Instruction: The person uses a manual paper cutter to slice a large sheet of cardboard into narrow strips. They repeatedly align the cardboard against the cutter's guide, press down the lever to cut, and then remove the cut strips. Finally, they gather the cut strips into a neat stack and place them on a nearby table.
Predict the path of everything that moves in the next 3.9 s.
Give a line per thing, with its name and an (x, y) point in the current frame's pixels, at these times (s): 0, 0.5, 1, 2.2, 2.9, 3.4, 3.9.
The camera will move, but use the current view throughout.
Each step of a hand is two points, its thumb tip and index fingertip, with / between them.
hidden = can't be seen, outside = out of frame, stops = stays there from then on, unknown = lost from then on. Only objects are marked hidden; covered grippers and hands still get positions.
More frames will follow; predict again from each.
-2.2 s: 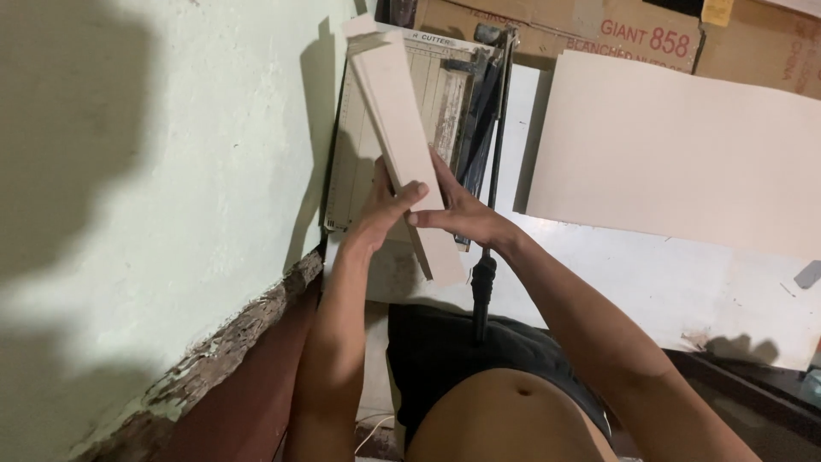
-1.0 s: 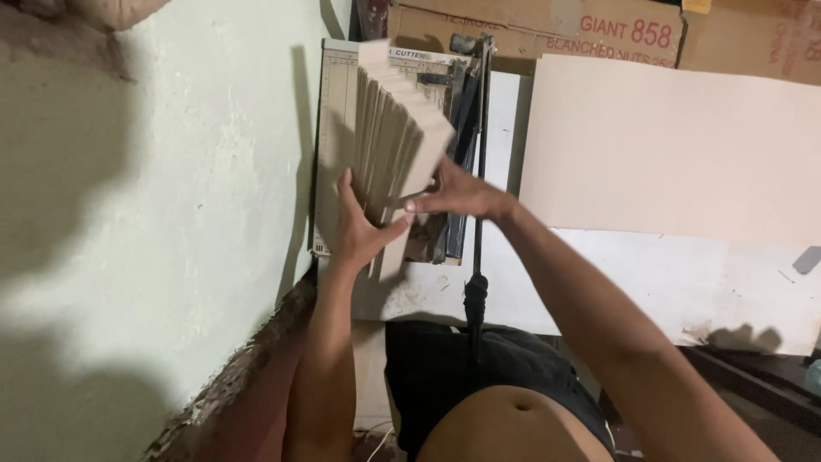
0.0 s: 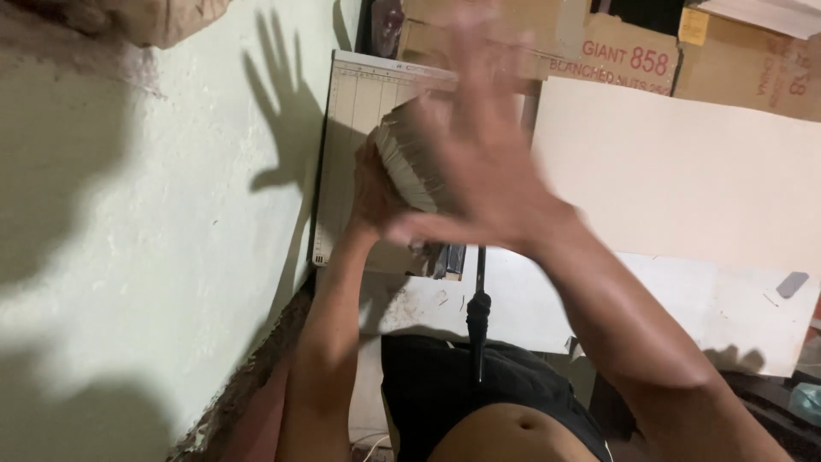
stack of narrow cardboard strips: (408, 160) (380, 177) (377, 185) (539, 302) outside outside outside
left hand: (438, 192)/(384, 128) (415, 202)/(349, 168) (400, 205)/(358, 167) (631, 370)/(557, 277) outside outside outside
right hand: (395, 241)/(414, 90) (437, 121)/(431, 49) (575, 236)/(591, 189) (629, 392)/(638, 353) outside outside outside

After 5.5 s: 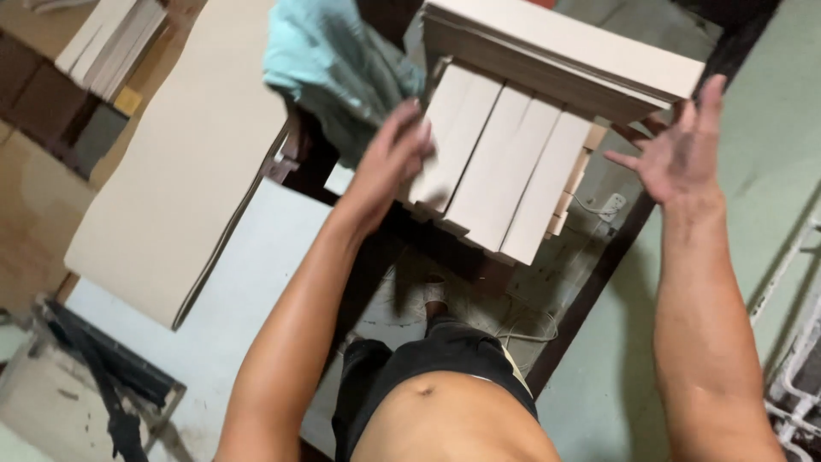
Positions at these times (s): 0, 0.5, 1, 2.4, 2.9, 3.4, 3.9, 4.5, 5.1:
large beige cardboard sheet: (192, 141) (192, 141) (192, 141) (192, 141) (170, 142) (161, 139) (141, 148) (155, 173) (155, 173)
left hand: (423, 134)/(415, 108) (268, 440)/(269, 428) outside (103, 346)/(104, 341) (134, 311)/(141, 315) (72, 316)/(85, 315) (108, 321)/(101, 321) (55, 410)/(71, 392) outside/(192, 444)
right hand: (720, 83)/(687, 98) (693, 102)/(686, 89) unknown

